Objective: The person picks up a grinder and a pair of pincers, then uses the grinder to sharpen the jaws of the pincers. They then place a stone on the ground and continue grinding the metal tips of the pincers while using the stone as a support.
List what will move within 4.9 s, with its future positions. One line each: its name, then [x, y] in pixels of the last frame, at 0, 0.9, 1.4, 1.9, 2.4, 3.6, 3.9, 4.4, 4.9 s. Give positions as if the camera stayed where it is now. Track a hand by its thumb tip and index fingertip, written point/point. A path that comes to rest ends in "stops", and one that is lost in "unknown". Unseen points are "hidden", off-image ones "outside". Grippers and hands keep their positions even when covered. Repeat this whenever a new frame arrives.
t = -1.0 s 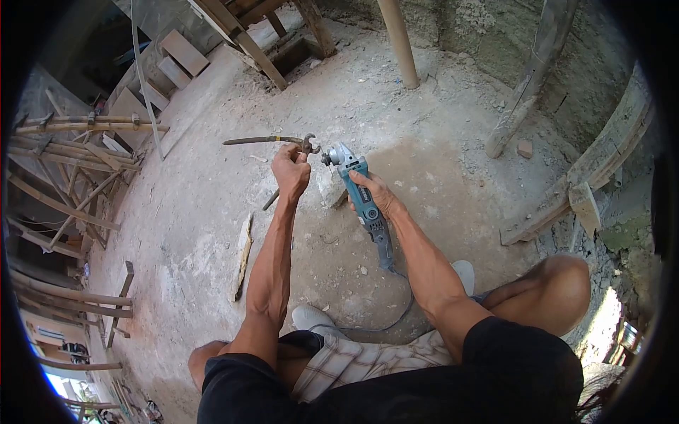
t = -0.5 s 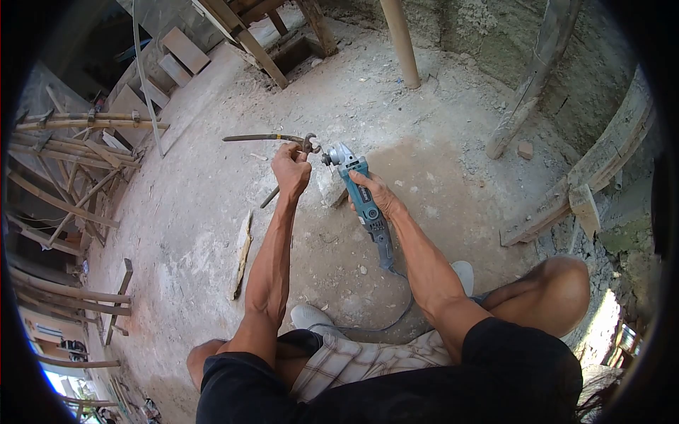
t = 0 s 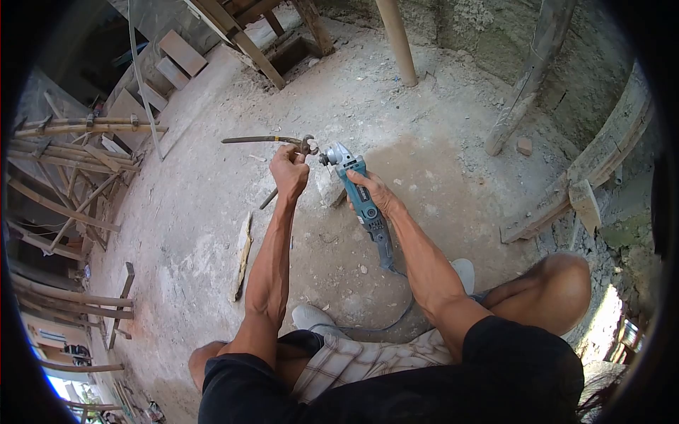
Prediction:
teal angle grinder: [362, 198] [362, 199] [362, 199] [362, 199] [372, 200] [374, 195] [381, 193] [390, 186] [391, 184]
long-handled metal pincers: [285, 151] [285, 150] [285, 151] [286, 151] [280, 154] [290, 156] [295, 160] [295, 165] [283, 168]
left hand: [301, 157]/[299, 150] [300, 158]/[299, 151] [300, 159]/[300, 153] [301, 160]/[301, 153] [294, 161]/[292, 154] [288, 147]/[288, 139] [293, 147]/[296, 143] [303, 153]/[303, 152] [264, 158]/[279, 148]
right hand: [351, 173]/[351, 186] [351, 174]/[351, 188] [351, 175]/[351, 188] [350, 176]/[351, 189] [361, 174]/[360, 189] [372, 164]/[364, 182] [390, 157]/[374, 175] [404, 152]/[385, 161] [407, 151]/[385, 161]

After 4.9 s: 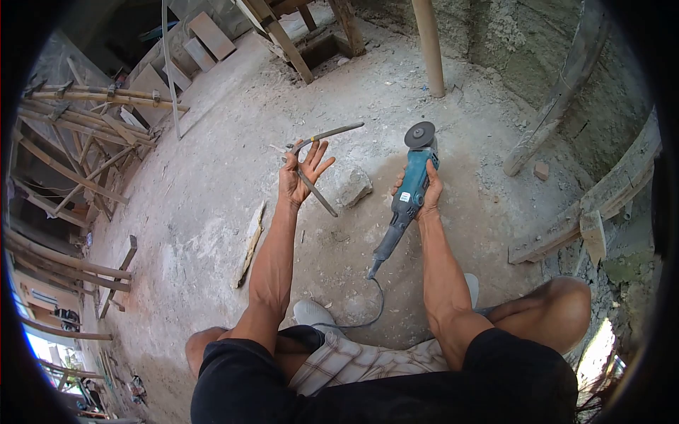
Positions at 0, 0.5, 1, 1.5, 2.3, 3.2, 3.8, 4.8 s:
teal angle grinder: [411, 191] [422, 190] [422, 190] [424, 190] [425, 190] [412, 189] stops
long-handled metal pincers: [306, 161] [307, 184] [301, 137] [296, 135] [292, 141] [348, 205] [362, 222] [279, 222]
left hand: [288, 149]/[304, 141] [309, 155]/[307, 169] [325, 117]/[308, 142] [331, 116]/[323, 140] [316, 112]/[313, 138] [383, 200]/[372, 204] [393, 210]/[385, 216] [286, 197]/[292, 201]
right hand: [431, 161]/[407, 168] [444, 165]/[419, 167] [443, 164]/[417, 166] [447, 164]/[419, 165] [447, 167]/[419, 167] [439, 162]/[413, 163] [438, 163]/[411, 161] [427, 172]/[401, 173]

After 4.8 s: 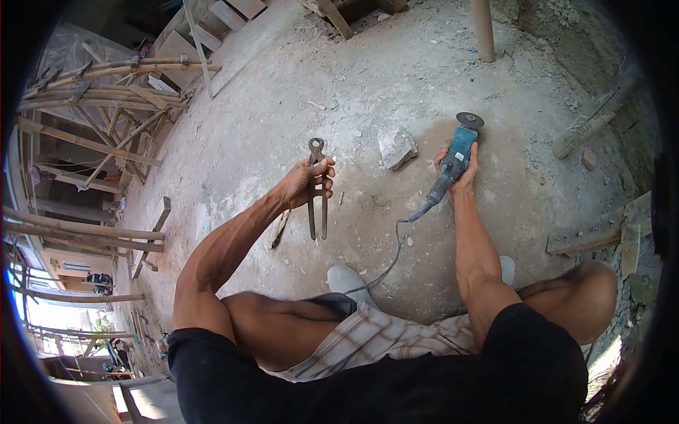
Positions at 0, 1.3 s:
long-handled metal pincers: [317, 185] [290, 151]
left hand: [326, 159]/[331, 164] [297, 127]/[289, 139]
right hand: [477, 142]/[449, 140] [447, 178]/[473, 187]

